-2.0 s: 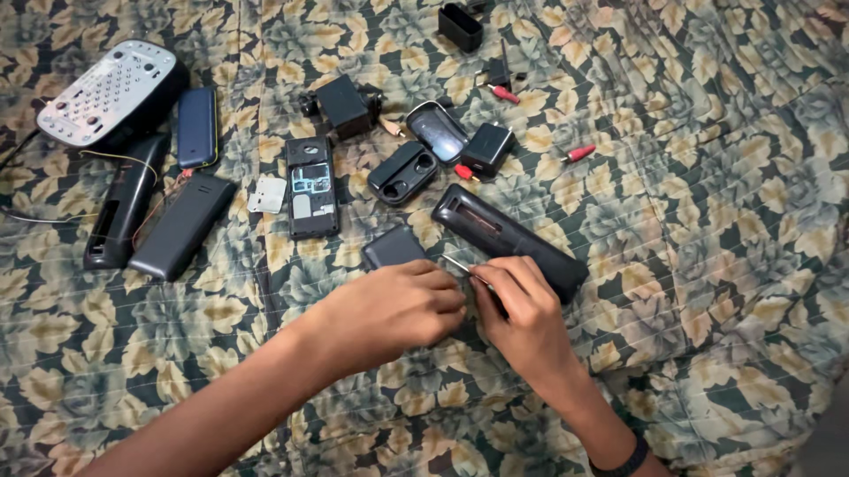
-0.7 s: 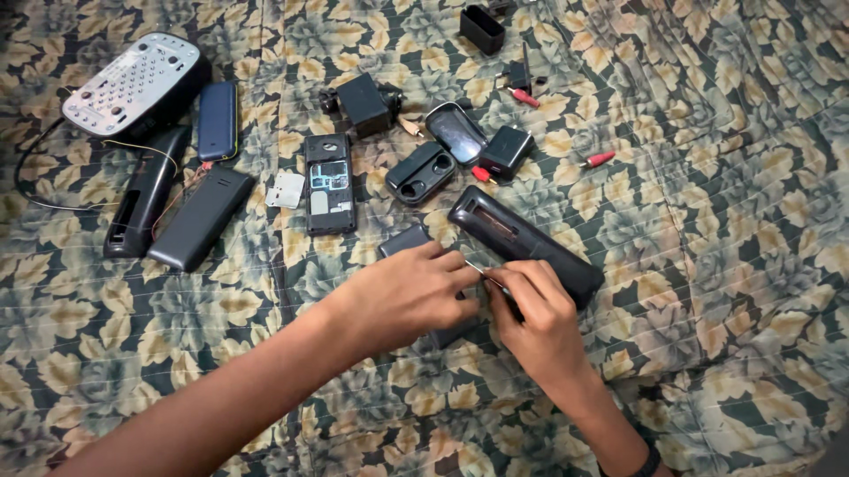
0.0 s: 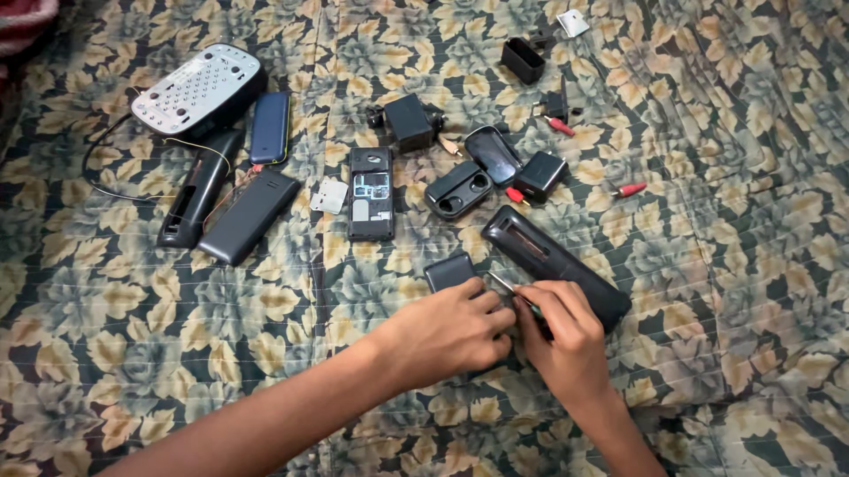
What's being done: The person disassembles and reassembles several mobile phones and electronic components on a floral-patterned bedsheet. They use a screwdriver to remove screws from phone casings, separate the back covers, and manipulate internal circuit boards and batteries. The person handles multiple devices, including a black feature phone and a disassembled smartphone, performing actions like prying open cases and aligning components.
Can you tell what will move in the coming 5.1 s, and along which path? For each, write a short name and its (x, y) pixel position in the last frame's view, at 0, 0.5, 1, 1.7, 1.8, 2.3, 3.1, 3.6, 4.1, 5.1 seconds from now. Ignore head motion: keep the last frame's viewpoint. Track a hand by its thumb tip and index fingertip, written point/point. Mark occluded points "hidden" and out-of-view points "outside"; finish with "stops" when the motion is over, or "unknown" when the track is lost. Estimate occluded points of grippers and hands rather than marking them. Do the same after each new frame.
small green-handled screwdriver: (515, 291) (517, 291) (518, 292) (515, 293) (514, 292) (512, 288) (516, 295) (514, 292) (512, 292) (559, 277)
black feature phone with blue circuit board: (464, 305) hidden hidden hidden hidden hidden hidden (414, 296) stops
black feature phone with dark circuit board: (371, 193) (371, 193) (371, 193) (371, 193) (371, 193) (371, 193) (371, 193) (378, 210) (383, 222) (366, 185)
dark grey phone back cover: (458, 284) (431, 269) (445, 255) (441, 255) (440, 253) (441, 256) (437, 253) hidden hidden (366, 164)
left hand: (470, 347)/(476, 345) (412, 306)/(410, 249) (461, 293)/(445, 228) (454, 294)/(448, 249) (455, 294)/(448, 253) (440, 297)/(441, 244) (454, 287)/(439, 254) (392, 158)/(377, 155) (387, 159)/(379, 155) (404, 176)/(374, 147)
right hand: (518, 304)/(521, 287) (520, 301)/(524, 287) (520, 302)/(521, 285) (518, 301)/(521, 287) (519, 302)/(521, 287) (517, 301)/(520, 286) (516, 303)/(521, 286) (517, 301)/(520, 286) (514, 300)/(517, 286) (561, 290)/(555, 278)

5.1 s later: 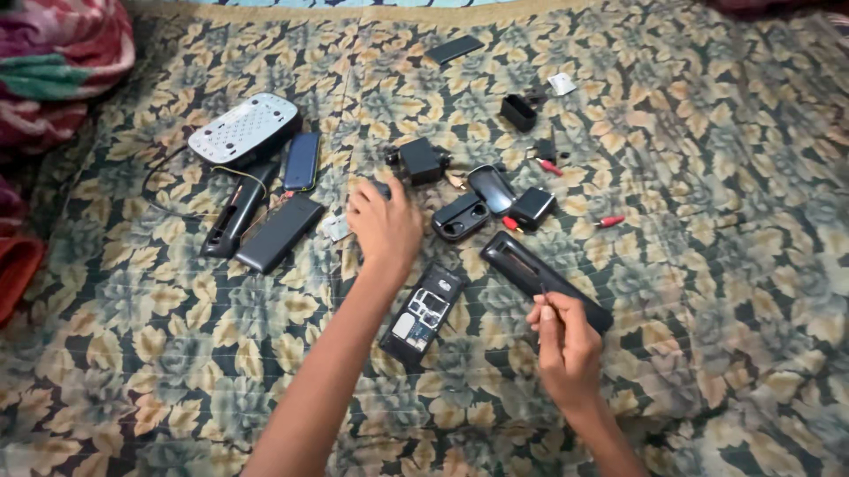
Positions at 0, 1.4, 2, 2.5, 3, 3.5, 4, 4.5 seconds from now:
black feature phone with dark circuit board: (377, 212) (497, 320) (487, 321) (490, 319) (461, 316) (451, 324) stops
dark grey phone back cover: (378, 193) (497, 317) (488, 317) (490, 316) (461, 312) (451, 319) stops
left hand: (411, 206)/(385, 180) (507, 349)/(501, 298) (486, 355)/(478, 312) (474, 366)/(479, 320) (449, 353)/(449, 308) (439, 351)/(440, 308) (423, 349)/(424, 310) (424, 340)/(419, 320)
right hand: (547, 308)/(542, 298) (556, 269)/(537, 263) (559, 263)/(545, 293) (608, 270)/(598, 292) (499, 328)/(508, 288) (482, 326)/(479, 300) (482, 328)/(482, 301) (480, 324)/(488, 298)

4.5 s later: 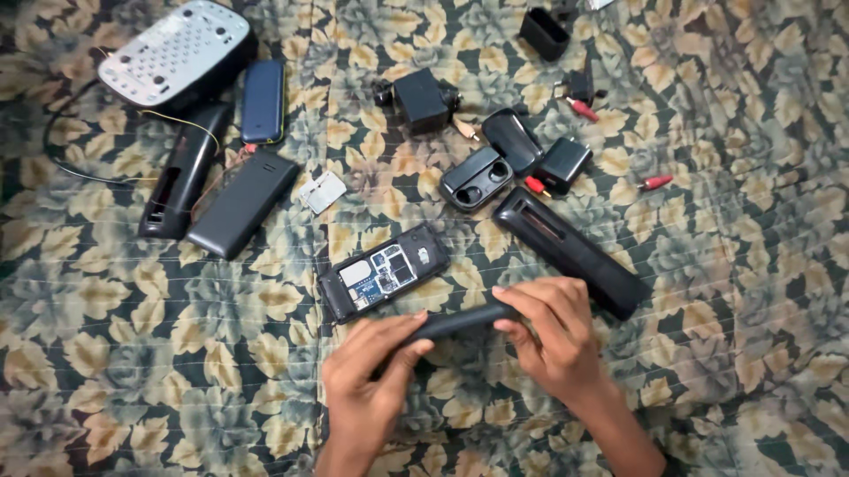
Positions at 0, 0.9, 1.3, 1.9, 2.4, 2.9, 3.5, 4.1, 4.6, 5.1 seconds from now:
black feature phone with dark circuit board: (458, 326) (476, 345) (475, 345) (469, 348) (455, 362) (451, 359) (473, 343) (477, 349) (475, 364) (478, 358)
dark grey phone back cover: (458, 322) (476, 348) (475, 348) (469, 351) (455, 358) (451, 353) (472, 339) (477, 347) (475, 360) (478, 355)
left hand: (424, 344)/(417, 319) (452, 367)/(440, 334) (451, 362)/(437, 341) (444, 372)/(451, 330) (405, 328)/(429, 329) (391, 324)/(424, 330) (444, 370)/(443, 338) (437, 369)/(438, 342) (415, 377)/(440, 328) (441, 380)/(445, 346)
right hand: (492, 322)/(502, 292) (516, 354)/(517, 317) (512, 341)/(518, 316) (486, 348)/(496, 325) (518, 367)/(501, 319) (494, 384)/(495, 333) (514, 330)/(514, 320) (506, 345)/(501, 314) (505, 347)/(512, 336) (518, 344)/(514, 334)

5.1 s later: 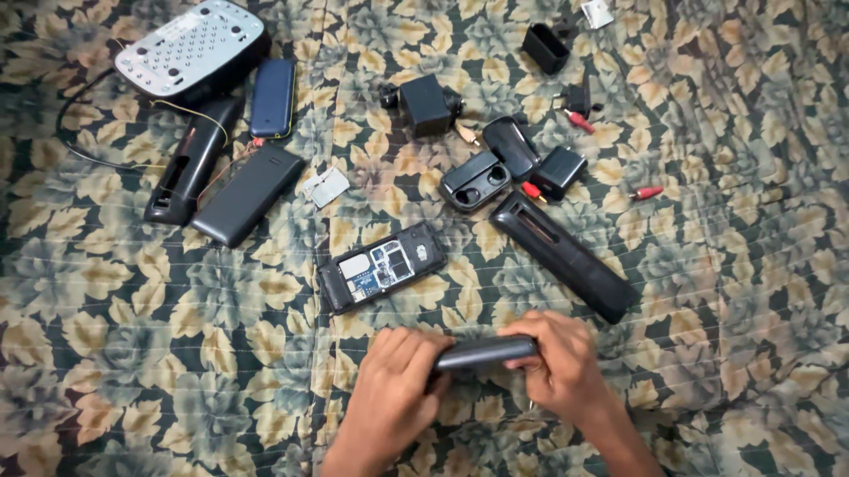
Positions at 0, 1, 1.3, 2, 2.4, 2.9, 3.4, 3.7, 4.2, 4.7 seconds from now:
small green-handled screwdriver: (543, 387) (543, 387) (543, 387) (543, 387) (543, 387) (543, 387) (520, 374) (530, 363) (540, 340) (551, 301)
black feature phone with dark circuit board: (478, 355) (348, 201) (343, 175) (318, 173) (308, 176) (295, 221) (300, 199) (305, 207) (306, 214) (302, 193)
dark grey phone back cover: (478, 352) (351, 199) (345, 173) (318, 169) (308, 173) (295, 216) (301, 194) (305, 202) (306, 210) (301, 189)
spare grey phone back cover: hidden outside outside (466, 9) (484, 98) (556, 131) stops
black boxy power adapter: (424, 105) (424, 105) (466, 116) (433, 149) stops
left hand: (442, 377)/(447, 342) (341, 226)/(326, 185) (331, 202)/(322, 163) (325, 179)/(280, 154) (299, 186)/(268, 169) (269, 199)/(260, 197) (282, 191)/(273, 193) (314, 209)/(274, 201) (327, 218)/(278, 216) (317, 207)/(276, 180)
right hand: (517, 343)/(513, 333) outside (471, 76)/(477, 52) (439, 41)/(438, 12) (486, 119)/(469, 75) (602, 247)/(611, 208) (514, 391)/(524, 355) (527, 376)/(522, 354) (542, 354)/(536, 338) (572, 326)/(570, 310)

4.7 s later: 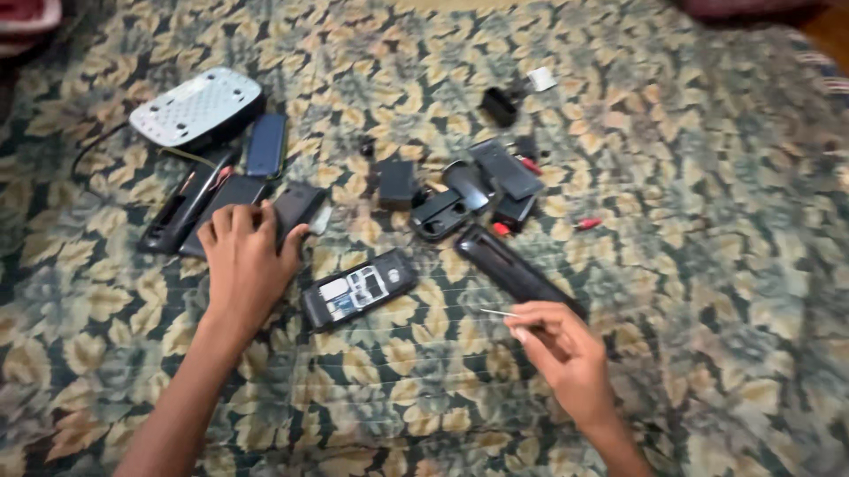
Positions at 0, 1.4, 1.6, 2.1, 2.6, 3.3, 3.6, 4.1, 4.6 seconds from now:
small green-handled screwdriver: (511, 315) hidden hidden (427, 306) stops
black feature phone with dark circuit board: (289, 219) (451, 368) (462, 368) (450, 368) (450, 386) (464, 397) (456, 389) (436, 388) (398, 352)
dark grey phone back cover: (289, 215) (458, 374) (468, 373) (455, 373) (459, 391) (474, 402) (472, 395) (522, 380) (495, 299)
left hand: (302, 230)/(267, 207) (430, 403)/(431, 325) (437, 404)/(437, 329) (433, 400)/(430, 324) (433, 414)/(441, 337) (438, 410)/(450, 344) (457, 407)/(457, 341) (444, 397)/(447, 341) (392, 335)/(414, 298)
right hand: (525, 335)/(523, 320) (471, 388)/(476, 333) (469, 409)/(472, 341) (484, 400)/(468, 370) (469, 427)/(475, 366) (485, 439)/(488, 382) (477, 421)/(491, 372) (519, 412)/(527, 355) (486, 327)/(505, 283)

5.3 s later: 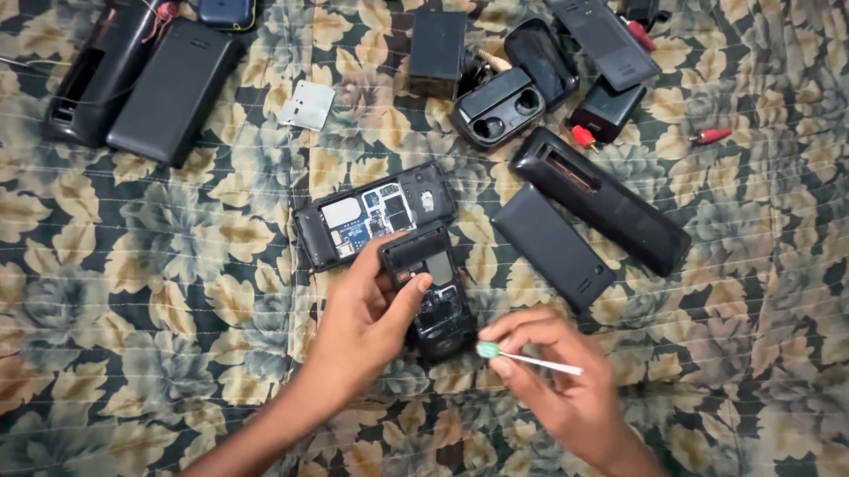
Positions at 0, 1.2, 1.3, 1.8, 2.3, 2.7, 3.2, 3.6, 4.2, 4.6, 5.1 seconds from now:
small green-handled screwdriver: (528, 359) (447, 394) (447, 397) (494, 347) (504, 329) (497, 326) (501, 322) (517, 329) (510, 328) hidden hidden
left hand: (427, 283)/(423, 242) (427, 279)/(425, 246) (426, 279)/(424, 246) (416, 282)/(409, 250) (421, 300)/(411, 262) (424, 308)/(423, 274) (428, 309)/(418, 266) (425, 299)/(414, 259) stops
right hand: (500, 360)/(504, 345) (459, 361)/(452, 343) (457, 362)/(455, 344) (471, 353)/(485, 291) (479, 341)/(482, 318) (475, 336)/(486, 310) (478, 332)/(486, 297) (482, 344)/(480, 310) (480, 339)/(484, 313) stops

